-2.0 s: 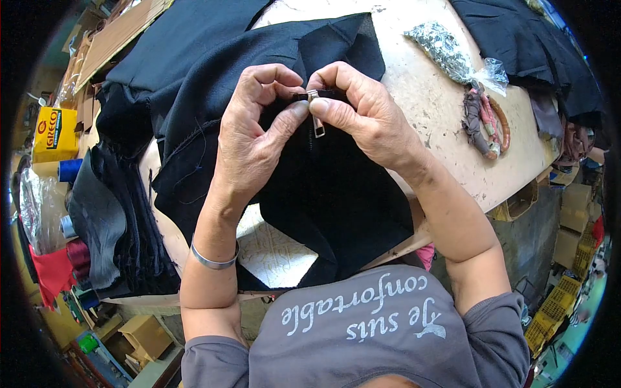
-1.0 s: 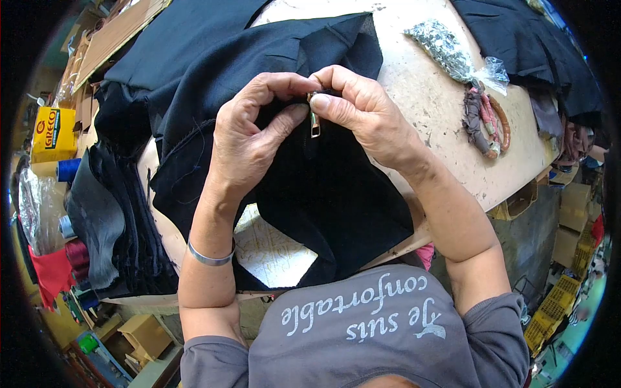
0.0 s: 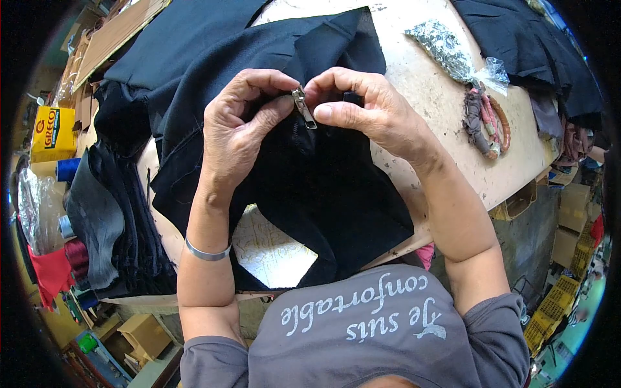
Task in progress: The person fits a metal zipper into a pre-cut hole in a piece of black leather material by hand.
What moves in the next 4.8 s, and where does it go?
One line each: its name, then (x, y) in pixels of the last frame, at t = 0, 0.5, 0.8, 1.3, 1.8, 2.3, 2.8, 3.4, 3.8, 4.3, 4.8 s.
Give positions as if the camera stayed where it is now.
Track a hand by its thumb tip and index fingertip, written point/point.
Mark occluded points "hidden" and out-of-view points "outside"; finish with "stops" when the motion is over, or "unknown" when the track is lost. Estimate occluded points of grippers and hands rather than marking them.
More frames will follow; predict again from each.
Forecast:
metal zipper slider with pull tab: (304, 108) (287, 99) (289, 100) (300, 105) (300, 109) (305, 113) (308, 109) (308, 110) stops
left hand: (293, 105)/(295, 85) (273, 93)/(274, 77) (274, 94)/(276, 77) (286, 98)/(285, 80) (289, 100)/(290, 81) (295, 106)/(298, 86) (298, 105)/(299, 80) (298, 106)/(301, 83) (298, 108)/(302, 87) stops
right hand: (316, 113)/(307, 103) (332, 118)/(318, 112) (324, 93)/(319, 87) (318, 94)/(308, 94) (314, 109)/(308, 113) (312, 106)/(308, 112) (314, 103)/(305, 110) (317, 102)/(306, 111) (320, 106)/(314, 114) stops

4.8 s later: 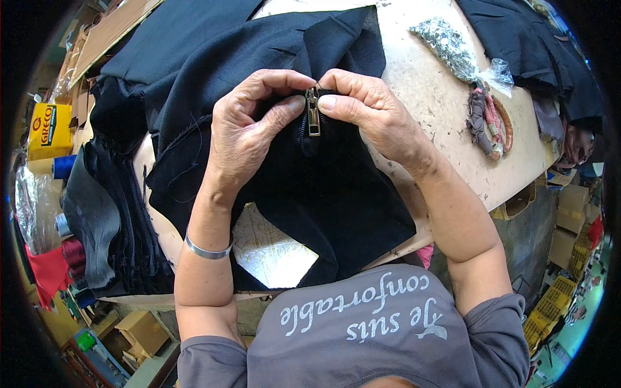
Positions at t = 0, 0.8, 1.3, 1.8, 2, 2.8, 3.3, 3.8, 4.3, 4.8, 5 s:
metal zipper slider with pull tab: (312, 112) (313, 111) (313, 115) (309, 106) (307, 100) (318, 108) (314, 121) stops
left hand: (302, 104)/(306, 84) (303, 106)/(306, 83) (300, 103)/(307, 87) (302, 109)/(302, 81) (300, 107)/(291, 71) (307, 105)/(298, 71) (319, 109)/(308, 97) (318, 106)/(308, 92) (322, 106)/(311, 85) (321, 104)/(304, 82) (320, 104)/(303, 85)
right hand: (322, 102)/(315, 111) (324, 100)/(315, 112) (320, 102)/(313, 114) (324, 118)/(315, 105) (322, 113)/(311, 102) (324, 110)/(314, 106) (322, 115)/(315, 115) (321, 115)/(320, 126) (318, 112)/(314, 117) (322, 116)/(313, 118) (324, 118)/(313, 118)

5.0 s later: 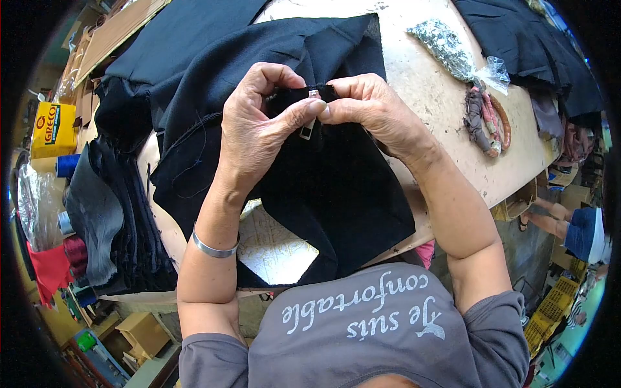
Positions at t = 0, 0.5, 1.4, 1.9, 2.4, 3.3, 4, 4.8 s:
metal zipper slider with pull tab: (310, 120) (304, 124) (301, 121) (299, 120) (300, 118) (300, 120) (312, 117) (311, 134)
left hand: (318, 102)/(302, 84) (306, 97)/(306, 90) (285, 86)/(298, 98) (283, 86)/(295, 96) (284, 88)/(294, 97) (280, 87)/(292, 99) (303, 117)/(295, 104) (299, 127)/(279, 97)
right hand: (322, 116)/(312, 116) (315, 126)/(305, 119) (324, 98)/(317, 97) (332, 101)/(320, 98) (335, 98)/(321, 94) (335, 96)/(323, 87) (331, 97)/(322, 91) (306, 116)/(302, 116)

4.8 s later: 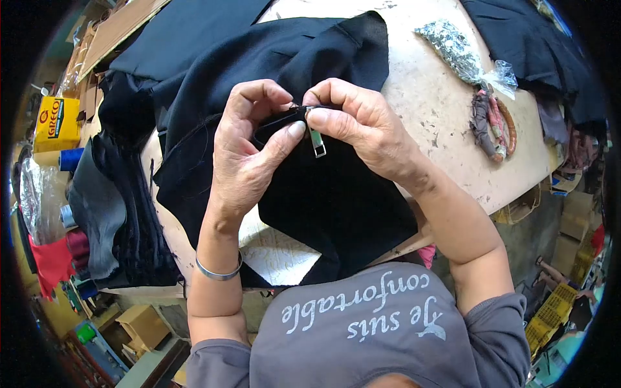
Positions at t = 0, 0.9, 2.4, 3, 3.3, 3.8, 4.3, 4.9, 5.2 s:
metal zipper slider with pull tab: (315, 135) (311, 137) (304, 131) stops
black fabric piece with zipper: (310, 175) (303, 176) stops
left hand: (304, 128)/(284, 97) (303, 129)/(301, 104) (293, 126)/(294, 105) (290, 126)/(292, 105) (289, 126)/(290, 105) (290, 125)/(286, 101) (290, 127)/(286, 98) (290, 126)/(291, 103) (291, 128)/(292, 103)

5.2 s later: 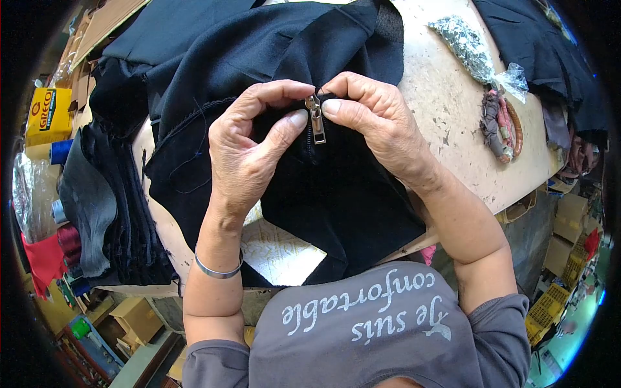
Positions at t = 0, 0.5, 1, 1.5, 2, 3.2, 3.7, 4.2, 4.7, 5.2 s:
metal zipper slider with pull tab: (316, 118) (316, 119) (318, 122) (318, 129) (321, 132) (310, 116) (312, 125) (313, 126) (320, 142) (318, 139)
black fabric piece with zipper: (310, 172) (310, 172) (311, 173) (310, 175) (311, 177) (309, 175) (310, 177) (311, 179) stops
left hand: (303, 118)/(306, 90) (304, 118)/(306, 93) (304, 120)/(307, 96) (301, 113)/(307, 102) (305, 114)/(306, 101) (305, 120)/(290, 84) (298, 131)/(293, 102) (298, 124)/(288, 104) (316, 124)/(306, 108) (318, 119)/(304, 107)
right hand: (326, 103)/(318, 111) (328, 102)/(319, 112) (325, 106)/(317, 114) (320, 109)/(315, 118) (321, 108)/(315, 119) (324, 121)/(317, 121) (323, 127)/(317, 127) (321, 126)/(317, 121) (328, 129)/(322, 117) (326, 132)/(319, 121)

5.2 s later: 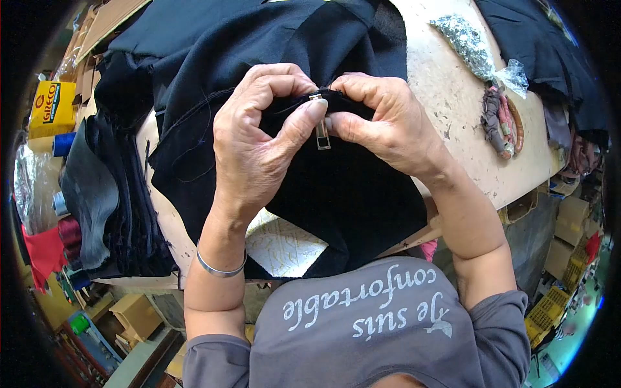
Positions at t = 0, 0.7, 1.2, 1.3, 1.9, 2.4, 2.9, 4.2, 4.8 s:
metal zipper slider with pull tab: (321, 126) (321, 132) (322, 115) (319, 115) (317, 115) (314, 116) (314, 118) (333, 74) (310, 118)
black fabric piece with zipper: (314, 170) (317, 172) (315, 168) (313, 166) (313, 166) (312, 165) (311, 168) (299, 172) (277, 172)
left hand: (322, 107)/(308, 95) (321, 106)/(309, 99) (309, 104)/(308, 92) (305, 103)/(305, 90) (295, 104)/(295, 74) (292, 105)/(294, 83) (283, 108)/(287, 79) (317, 60)/(319, 69) (311, 11)/outside
right hand: (329, 119)/(322, 110) (326, 113)/(316, 119) (331, 110)/(321, 111) (334, 104)/(323, 102) (350, 93)/(330, 73) (352, 90)/(331, 67) (351, 88)/(332, 67) (335, 104)/(329, 94) (320, 142)/(322, 139)

